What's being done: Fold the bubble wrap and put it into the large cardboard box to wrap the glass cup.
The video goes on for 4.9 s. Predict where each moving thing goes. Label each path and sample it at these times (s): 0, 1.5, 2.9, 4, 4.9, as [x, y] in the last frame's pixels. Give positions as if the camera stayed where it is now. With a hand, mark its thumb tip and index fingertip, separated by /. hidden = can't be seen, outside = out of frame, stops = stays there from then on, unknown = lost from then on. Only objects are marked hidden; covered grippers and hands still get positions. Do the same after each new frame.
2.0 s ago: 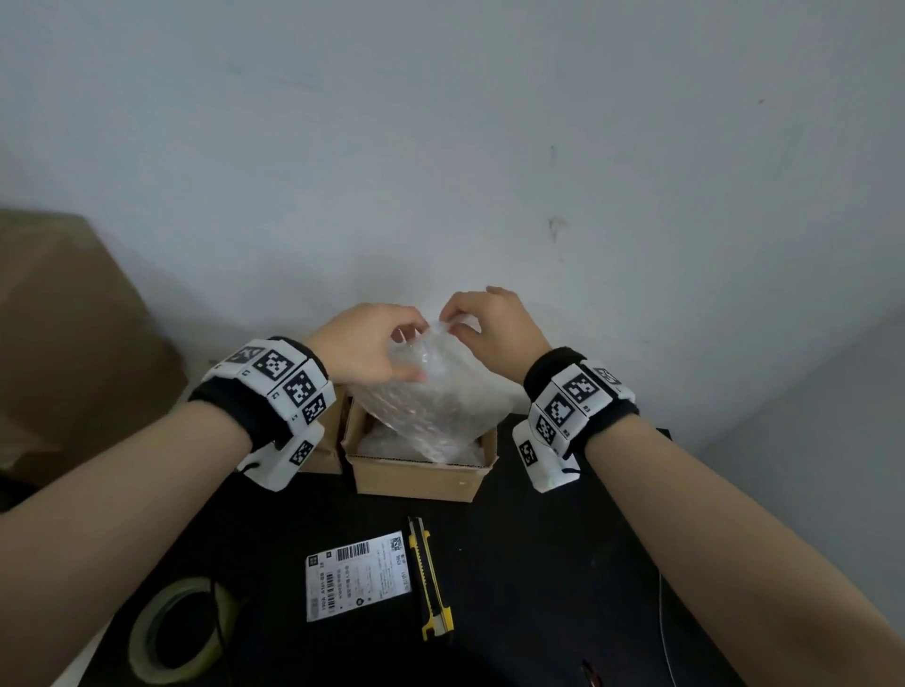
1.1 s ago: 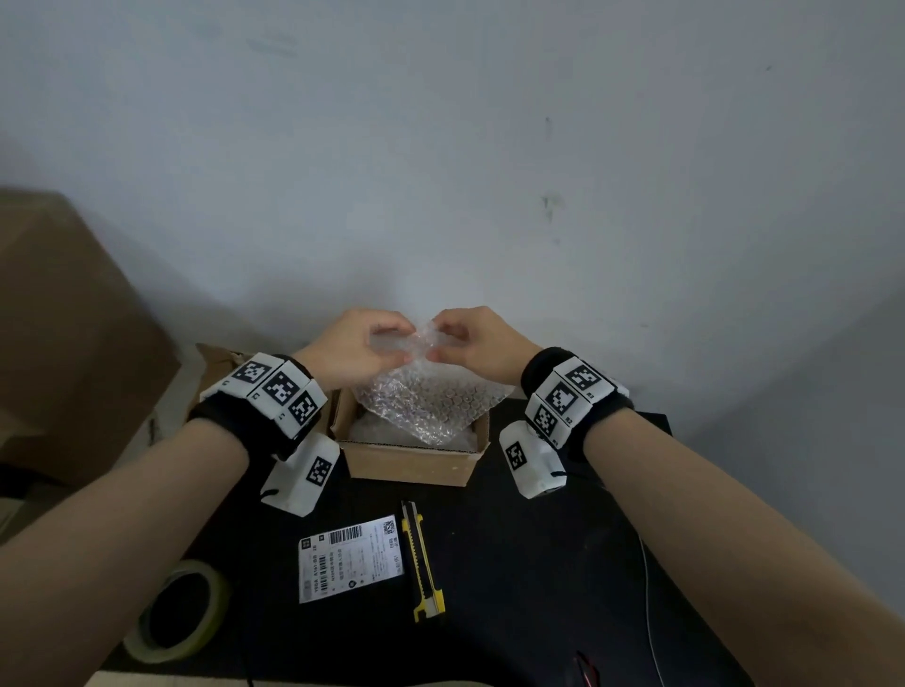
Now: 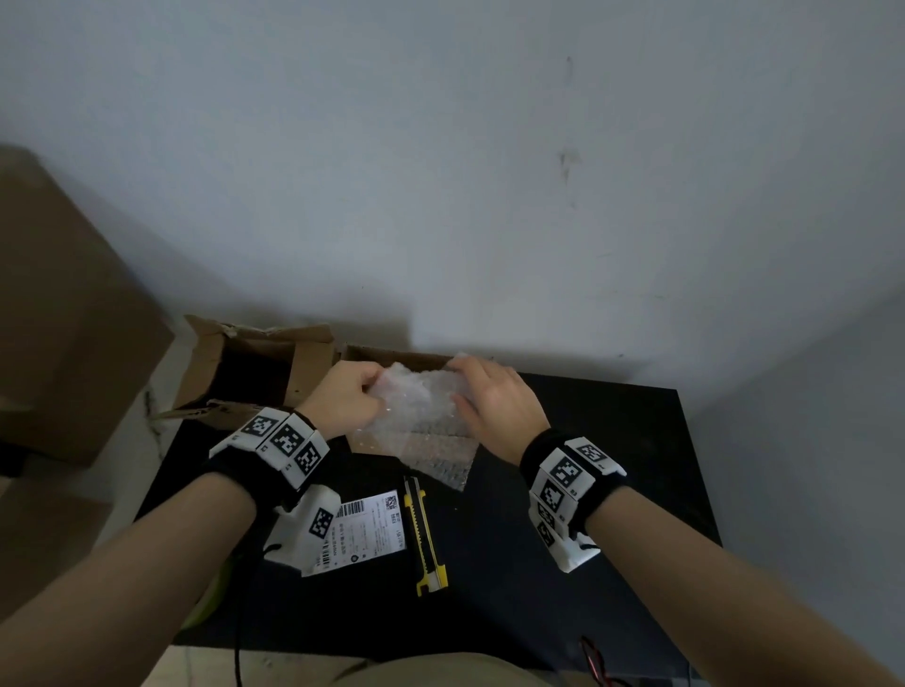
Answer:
clear bubble wrap sheet: [421, 414] [429, 395] [423, 399] stops
left hand: [383, 403]/[392, 402] [385, 415]/[408, 392] [377, 415]/[396, 391] [399, 409]/[427, 369] [387, 410]/[401, 370]
right hand: [454, 388]/[446, 362] [451, 421]/[455, 376] [467, 420]/[454, 419] [438, 415]/[424, 379] [447, 409]/[438, 375]

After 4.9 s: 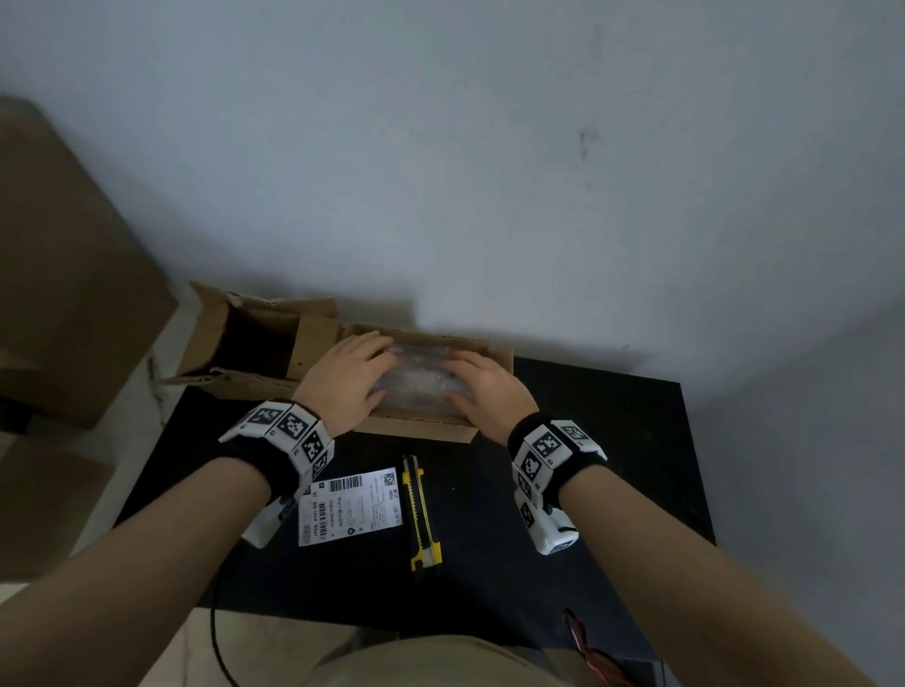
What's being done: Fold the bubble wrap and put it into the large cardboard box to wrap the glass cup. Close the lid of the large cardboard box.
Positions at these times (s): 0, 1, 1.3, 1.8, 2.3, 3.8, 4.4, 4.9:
clear bubble wrap sheet: [420, 380] [453, 381] [453, 381] [453, 381] [453, 381] [453, 381] hidden hidden
long rectangular cardboard box: [421, 392] [445, 399] [447, 395] [448, 389] [447, 386] [445, 397] [439, 393] [436, 392]
left hand: [389, 387]/[405, 348] [404, 424]/[395, 372] [403, 427]/[404, 372] [440, 402]/[454, 371] [468, 420]/[475, 402] [426, 392]/[414, 361] [423, 389]/[431, 355] [433, 413]/[441, 348]
right hand: [450, 388]/[442, 355] [521, 399]/[512, 361] [516, 385]/[506, 342] [512, 380]/[524, 351] [522, 356]/[506, 339] [503, 362]/[488, 353] [452, 416]/[458, 363] [459, 414]/[452, 373]

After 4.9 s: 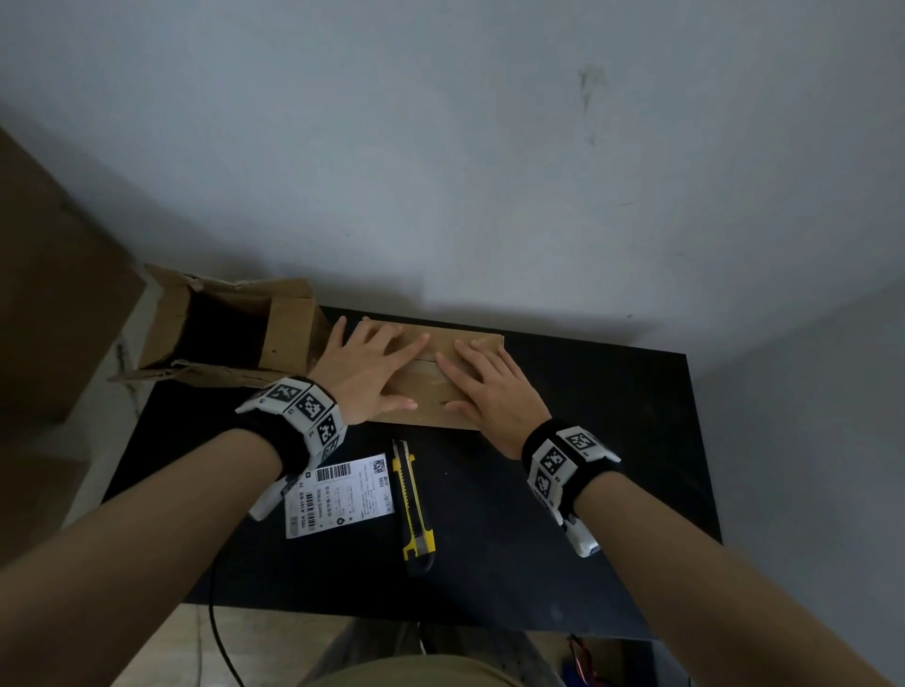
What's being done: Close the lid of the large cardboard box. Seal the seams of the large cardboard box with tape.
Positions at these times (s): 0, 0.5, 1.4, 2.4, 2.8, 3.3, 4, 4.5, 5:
long rectangular cardboard box: [424, 375] [426, 386] [392, 461] [397, 465] [374, 456] [382, 449] [259, 448] [217, 452] [225, 451]
left hand: [420, 400]/[428, 330] [412, 414]/[419, 353] [375, 499]/[387, 430] [372, 495]/[369, 438] [352, 484]/[361, 420] [348, 481]/[358, 420] [211, 484]/[225, 426] [192, 471]/[209, 420] [145, 513]/[159, 470]
right hand: [448, 401]/[440, 356] [441, 414]/[435, 365] [403, 496]/[397, 442] [403, 489]/[383, 444] [384, 487]/[374, 437] [412, 482]/[466, 401] [301, 485]/[354, 401] [256, 473]/[278, 399] [227, 471]/[224, 419]

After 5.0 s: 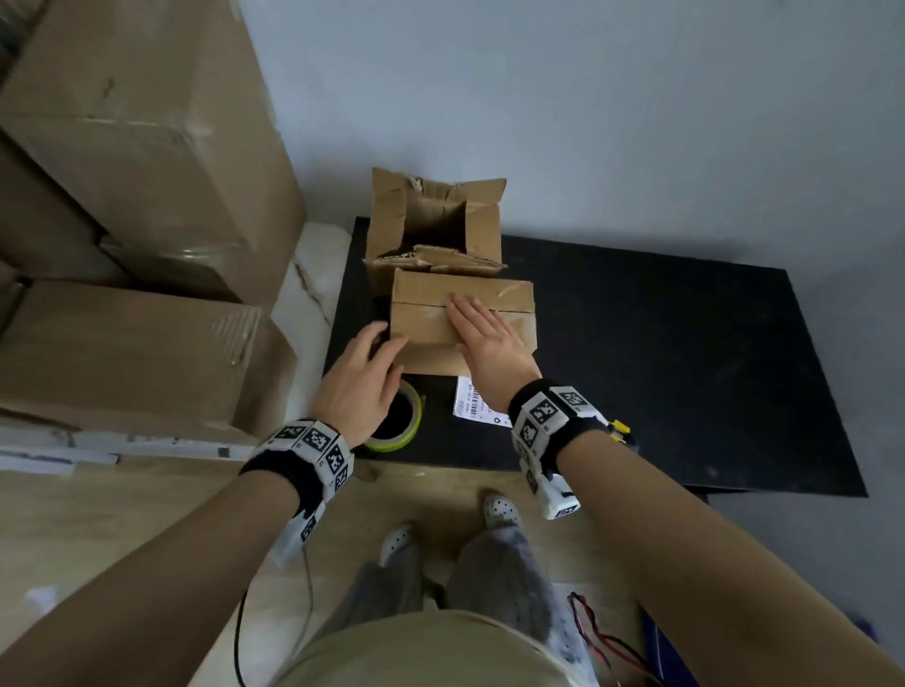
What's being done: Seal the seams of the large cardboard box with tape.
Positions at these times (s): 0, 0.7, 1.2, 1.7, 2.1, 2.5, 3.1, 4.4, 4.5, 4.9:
yellow-green tape roll: [392, 416] [388, 409] [375, 333] [430, 306] [424, 315] [425, 317] [424, 318] [443, 295] [441, 291] [448, 290]
left hand: [402, 371]/[403, 341] [399, 431]/[394, 429] [379, 328]/[385, 329] [424, 311]/[433, 309] [430, 356]/[429, 347] [433, 363]/[432, 355] [437, 361]/[434, 355] [415, 299]/[411, 290] [414, 298]/[414, 286] [421, 296]/[428, 275]
right hand: [460, 340]/[452, 298] [462, 343]/[451, 309] [461, 345]/[452, 301] [461, 296]/[465, 316] [464, 322]/[464, 329] [475, 316]/[472, 320] [468, 317]/[468, 316] [492, 307]/[498, 310] [496, 301]/[502, 307] [533, 304]/[531, 306]

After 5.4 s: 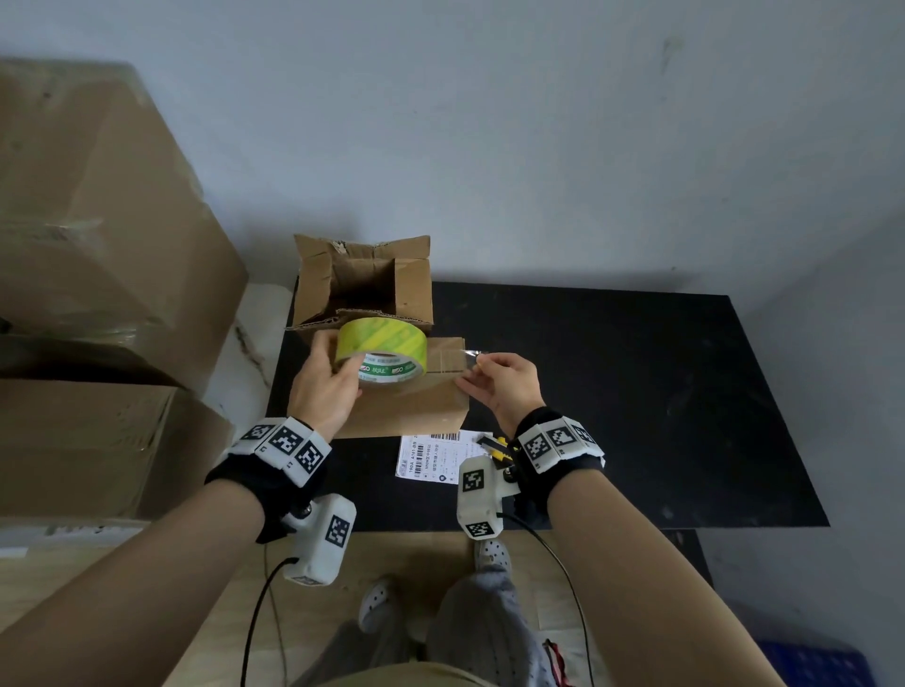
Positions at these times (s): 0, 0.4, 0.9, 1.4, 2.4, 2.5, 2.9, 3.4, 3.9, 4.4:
yellow-green tape roll: [380, 350] [387, 351] [392, 351] [392, 352] [398, 349] [398, 347] [390, 348] [388, 349] [340, 346] [300, 352]
left hand: [361, 348]/[356, 338] [377, 349]/[365, 339] [376, 351]/[364, 341] [379, 352]/[369, 341] [380, 357]/[359, 350] [381, 357]/[357, 344] [368, 350]/[354, 341] [363, 352]/[351, 336] [315, 350]/[316, 329] [270, 361]/[275, 333]
right hand: [479, 360]/[477, 359] [483, 364]/[483, 362] [473, 368]/[468, 372] [463, 386]/[482, 343] [419, 412]/[443, 331] [411, 408]/[443, 330] [406, 407]/[443, 331] [421, 421]/[440, 330] [425, 422]/[442, 331] [430, 421]/[447, 332]

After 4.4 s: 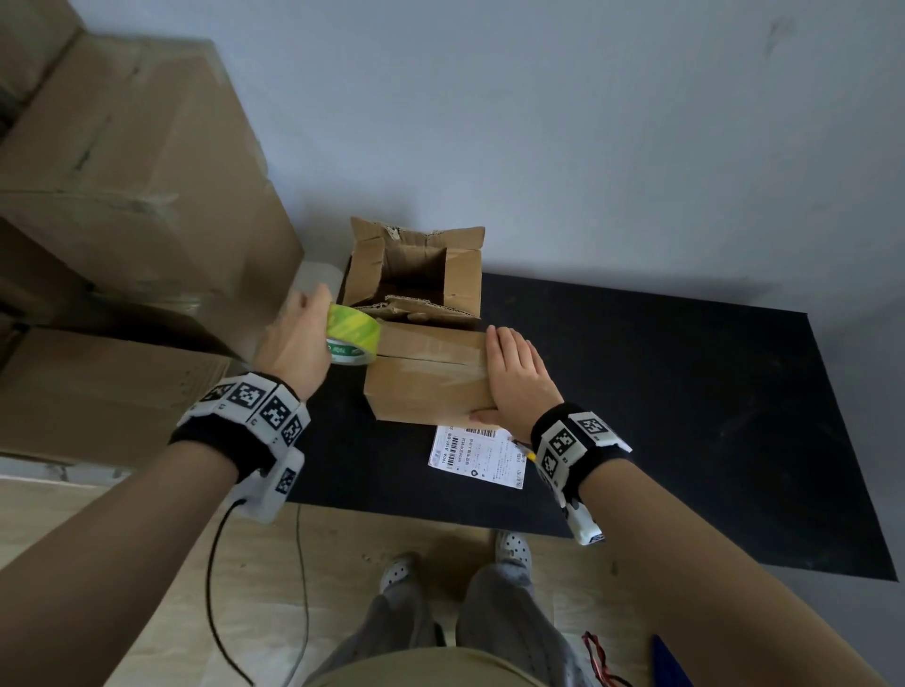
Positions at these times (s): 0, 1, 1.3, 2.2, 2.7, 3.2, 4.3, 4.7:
long rectangular cardboard box: [434, 373] [450, 379] [449, 379] [444, 381] [447, 382] [446, 387] [503, 384] [503, 382]
yellow-green tape roll: [348, 336] [353, 359] [356, 359] [353, 365] [360, 371] [361, 373] [414, 441] [408, 425]
left hand: [319, 341]/[326, 315] [324, 362]/[337, 322] [323, 362]/[339, 331] [322, 368]/[336, 335] [330, 377]/[346, 340] [341, 386]/[349, 347] [434, 425]/[437, 399] [429, 431]/[430, 411]
right hand: [467, 416]/[493, 328] [484, 424]/[508, 334] [485, 421]/[495, 333] [396, 408]/[399, 330] [403, 410]/[408, 347] [420, 417]/[455, 347] [448, 432]/[438, 375] [455, 433]/[438, 373]

